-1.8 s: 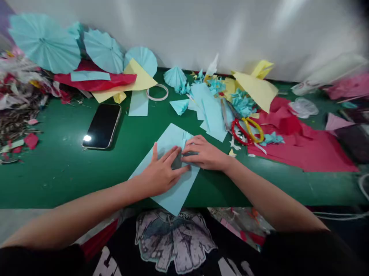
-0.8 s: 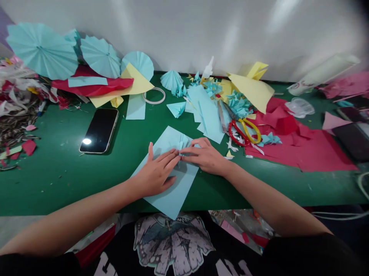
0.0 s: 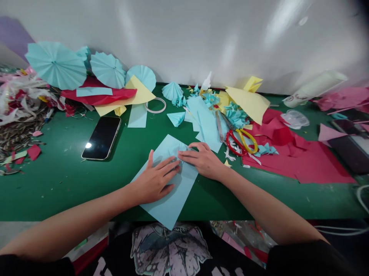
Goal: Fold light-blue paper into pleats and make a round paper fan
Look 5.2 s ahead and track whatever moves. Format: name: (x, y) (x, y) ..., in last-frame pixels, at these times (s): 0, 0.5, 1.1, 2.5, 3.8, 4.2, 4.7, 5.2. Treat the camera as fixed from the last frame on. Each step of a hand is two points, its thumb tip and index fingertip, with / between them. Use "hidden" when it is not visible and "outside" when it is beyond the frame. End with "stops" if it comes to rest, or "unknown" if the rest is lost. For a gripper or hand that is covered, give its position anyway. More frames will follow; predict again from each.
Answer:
small pleated light-blue paper: (179, 153) (179, 157) (180, 163) (182, 160) (177, 153) (180, 156) stops
left hand: (175, 185)/(181, 171) (174, 184)/(180, 170) (171, 181)/(175, 174) (181, 193)/(187, 178) (185, 183)/(188, 168) (185, 192)/(192, 178) (181, 177)/(185, 159) (179, 173)/(183, 161)
right hand: (190, 159)/(177, 156) (189, 163)/(179, 159) (188, 163)/(184, 165) (183, 153)/(185, 157) (180, 151)/(185, 154) (181, 151)/(187, 156) stops

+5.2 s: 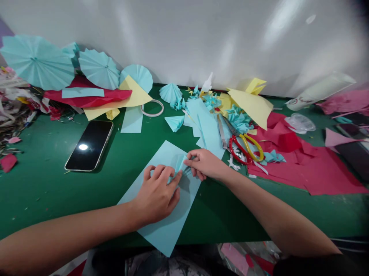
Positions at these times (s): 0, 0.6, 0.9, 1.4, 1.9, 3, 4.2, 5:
left hand: (178, 187)/(182, 172) (172, 183)/(178, 174) (172, 186)/(180, 175) (172, 187)/(177, 181) (173, 193)/(177, 183) (171, 192)/(176, 182) (176, 200)/(178, 187) (172, 198)/(177, 193)

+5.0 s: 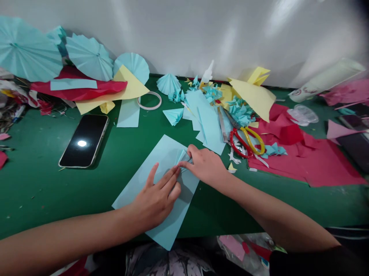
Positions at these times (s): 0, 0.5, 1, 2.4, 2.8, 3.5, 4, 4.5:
left hand: (171, 194)/(177, 188) (172, 193)/(176, 189) (171, 195)/(175, 189) (169, 195)/(172, 196) (172, 192)/(174, 185) (174, 192)/(174, 186) (175, 195)/(176, 191) (176, 196)/(185, 179)
right hand: (180, 160)/(190, 157) (180, 157)/(192, 152) (179, 149)/(190, 144) (186, 157)/(190, 149) (184, 163)/(188, 154) (185, 160)/(184, 158) (187, 164)/(186, 162) (188, 161)/(186, 162)

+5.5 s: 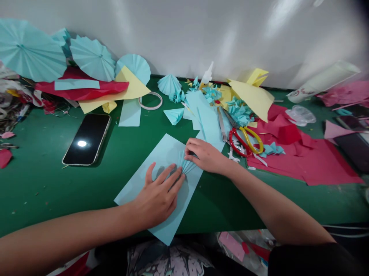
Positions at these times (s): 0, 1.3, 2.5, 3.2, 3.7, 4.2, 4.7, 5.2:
small pleated light-blue paper: (185, 162) (185, 161) (185, 164) (184, 161) (186, 161) (185, 166) (185, 170) (181, 163)
right hand: (185, 156)/(188, 158) (180, 166)/(187, 157) (185, 155)/(191, 154) (183, 162)/(190, 155) (188, 156)/(185, 151) (186, 167)/(189, 163) (187, 169)/(190, 169) (184, 165)/(184, 169)

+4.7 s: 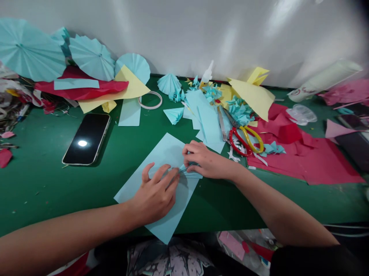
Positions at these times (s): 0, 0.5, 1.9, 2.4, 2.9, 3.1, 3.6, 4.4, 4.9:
small pleated light-blue paper: (185, 169) (181, 163) (181, 166) (182, 169) (178, 164) (178, 163) (178, 154) (179, 161) (178, 162)
right hand: (187, 168)/(189, 169) (184, 164)/(184, 169) (185, 168)/(176, 157) (184, 171)/(185, 162) (185, 166)/(188, 165) (188, 158)/(182, 160) (187, 156)/(178, 155) (186, 168)/(182, 162) (187, 168)/(182, 164)

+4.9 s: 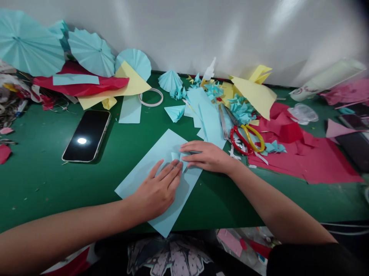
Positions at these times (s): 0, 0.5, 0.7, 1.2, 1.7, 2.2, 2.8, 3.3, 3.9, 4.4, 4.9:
left hand: (175, 187)/(183, 173) (175, 189)/(182, 176) (176, 189)/(181, 177) (177, 182)/(180, 169) (177, 189)/(181, 171) (177, 195)/(180, 175) (174, 196)/(176, 185) (175, 186)/(184, 174) (168, 173)/(178, 167) (165, 161)/(171, 148) (172, 179)/(181, 164)
right hand: (188, 166)/(183, 162) (187, 167)/(183, 163) (187, 167)/(184, 163) (187, 166)/(184, 163) (187, 167)/(185, 163) (186, 169)/(185, 164) (185, 170)/(184, 163) (186, 169)/(185, 164) (186, 168)/(185, 165) (185, 168)/(185, 165) (187, 168)/(184, 154)

